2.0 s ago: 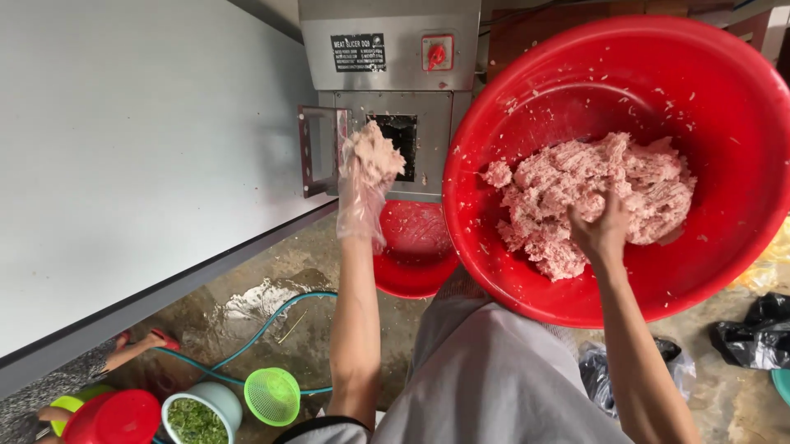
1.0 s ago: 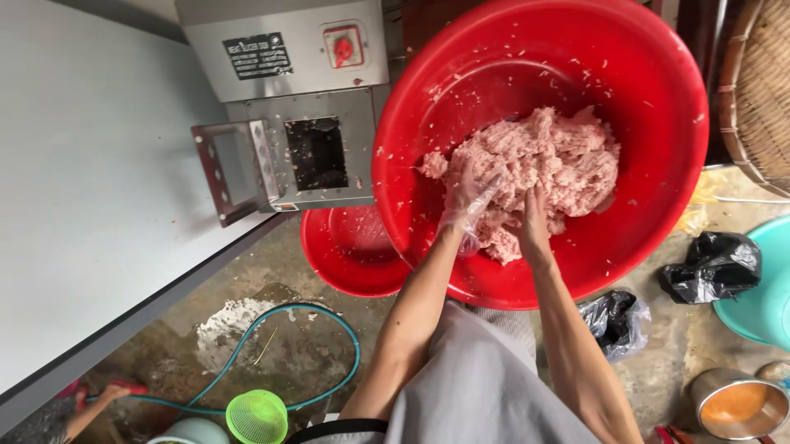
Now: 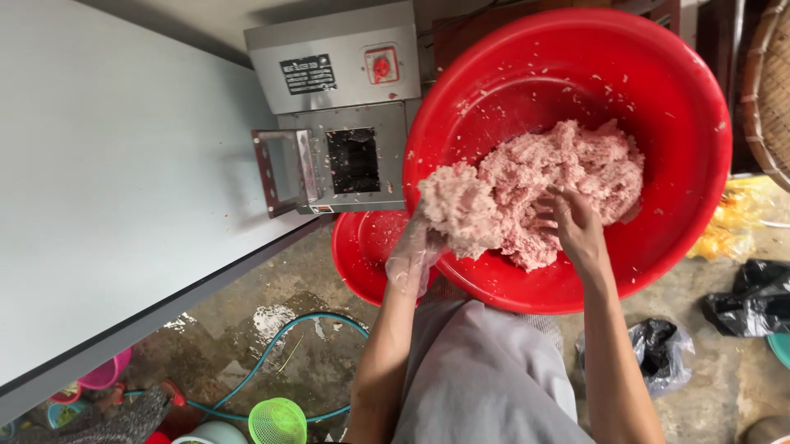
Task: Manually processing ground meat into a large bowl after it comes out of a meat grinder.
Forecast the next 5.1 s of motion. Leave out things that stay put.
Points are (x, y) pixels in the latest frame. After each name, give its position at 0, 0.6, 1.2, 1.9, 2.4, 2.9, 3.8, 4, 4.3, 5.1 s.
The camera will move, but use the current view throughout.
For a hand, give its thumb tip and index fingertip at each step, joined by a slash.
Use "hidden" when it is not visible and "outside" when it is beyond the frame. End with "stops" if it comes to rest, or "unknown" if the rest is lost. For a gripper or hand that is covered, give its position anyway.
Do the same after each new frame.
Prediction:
clump of pink ground meat: (459, 207) (332, 169) (344, 167) hidden hidden hidden hidden hidden hidden hidden
clump of pink ground meat: hidden hidden hidden hidden (494, 189) (495, 205) (462, 231) (429, 224) (332, 201) (340, 157)
left hand: (437, 219)/(446, 190) (329, 165)/(306, 152) (331, 162)/(330, 146) (406, 158)/(409, 140) (477, 187)/(483, 169) (494, 213)/(493, 191) (460, 243)/(459, 189) (418, 236)/(416, 181) (330, 200)/(317, 164) (327, 162)/(331, 148)
right hand: (559, 196)/(550, 187) (543, 221)/(535, 218) (537, 223)/(527, 219) (539, 203)/(547, 195) (517, 186)/(526, 188) (503, 198)/(536, 190) (529, 216)/(564, 206) (524, 218)/(556, 201) (543, 215)/(546, 204) (534, 214)/(530, 201)

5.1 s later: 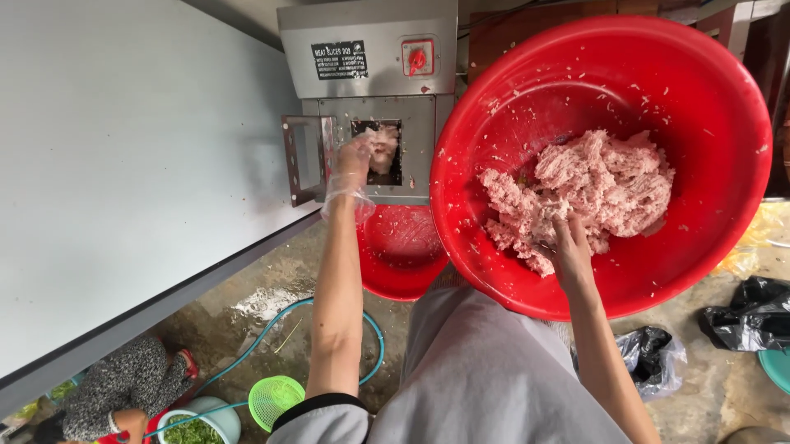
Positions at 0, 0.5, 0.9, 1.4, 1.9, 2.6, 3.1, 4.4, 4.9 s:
clump of pink ground meat: (552, 226) (452, 179) (422, 139) hidden hidden hidden hidden hidden hidden
clump of pink ground meat: hidden hidden hidden hidden (537, 209) (536, 210) (546, 203) (491, 172) (401, 160)
left hand: (368, 148)/(373, 138) (394, 204)/(405, 194) (389, 229)/(398, 219) (421, 177)/(432, 168) (540, 164)/(526, 144) (518, 211)/(517, 202) (506, 187)/(535, 184) (484, 174)/(481, 150) (414, 153)/(398, 137)
right hand: (560, 219)/(557, 208) (462, 180)/(460, 163) (402, 152)/(412, 141) (533, 170)/(528, 177) (562, 228)/(566, 228) (561, 216)/(544, 202) (593, 202)/(593, 185) (610, 225)/(612, 213) (620, 227)/(604, 224)

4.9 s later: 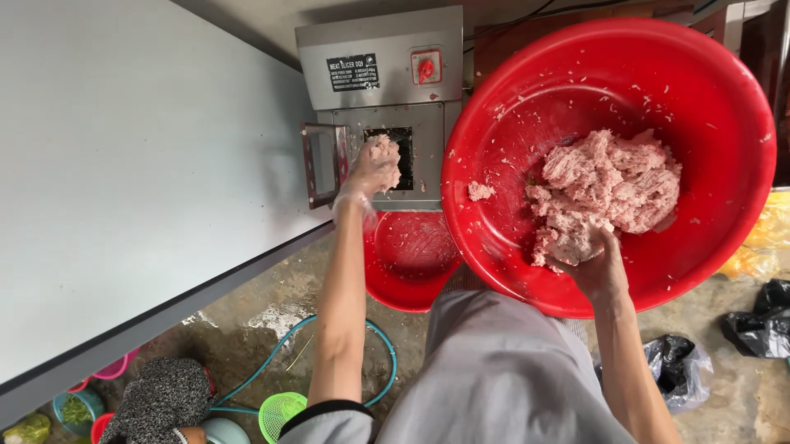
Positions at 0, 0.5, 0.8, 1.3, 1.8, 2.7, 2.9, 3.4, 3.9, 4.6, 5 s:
clump of pink ground meat: (383, 162) (405, 153) hidden hidden hidden hidden hidden hidden hidden hidden hidden
clump of pink ground meat: (575, 238) (569, 217) (435, 173) (387, 147) hidden hidden hidden hidden hidden hidden hidden
clump of pink ground meat: hidden hidden hidden hidden hidden (571, 198) (552, 210) (475, 179) (359, 145) (394, 135) (391, 136)
clump of pink ground meat: hidden hidden hidden hidden hidden hidden hidden (586, 223) (572, 224) (564, 222) (498, 189)
left hand: (394, 155)/(380, 136) (389, 144)/(392, 135) (408, 208)/(407, 193) (402, 237)/(402, 224) (533, 179)/(531, 163) (585, 190)/(584, 182) (550, 212)/(554, 207) (473, 166)/(477, 156) (380, 135)/(369, 130) (396, 146)/(379, 140) (363, 173)/(366, 161)
right hand: (603, 229)/(589, 225) (601, 207)/(581, 195) (447, 167)/(443, 150) (384, 156)/(393, 129) (603, 249)/(597, 245) (599, 205)/(599, 204) (584, 208)/(603, 201) (589, 218)/(588, 205) (579, 219)/(580, 201) (580, 216)/(579, 201) (520, 180)/(523, 163)

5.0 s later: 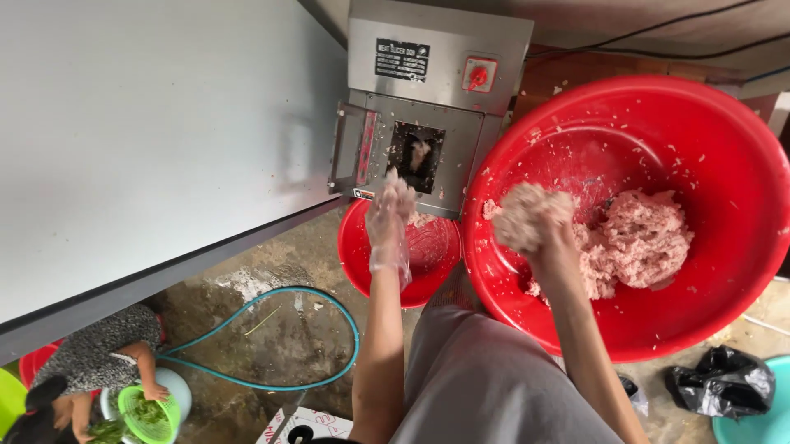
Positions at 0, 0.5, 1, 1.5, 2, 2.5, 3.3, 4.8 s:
clump of pink ground meat: (531, 216) (399, 152) (411, 165) hidden hidden hidden hidden hidden
clump of pink ground meat: hidden hidden hidden (548, 278) (542, 252) (558, 244) (423, 189) (397, 173)
left hand: (388, 186)/(390, 175) (386, 257)/(389, 244) (425, 234)/(434, 211) (527, 219)/(517, 192) (555, 259)/(523, 240) (547, 225)/(562, 231) (420, 186)/(417, 178) (399, 169)/(403, 160)
right hand: (544, 209)/(546, 193) (402, 167)/(415, 132) (501, 229)/(491, 221) (575, 306)/(591, 299) (584, 269)/(564, 266) (610, 252)/(599, 230) (604, 287)/(595, 280) (593, 284)/(582, 278)

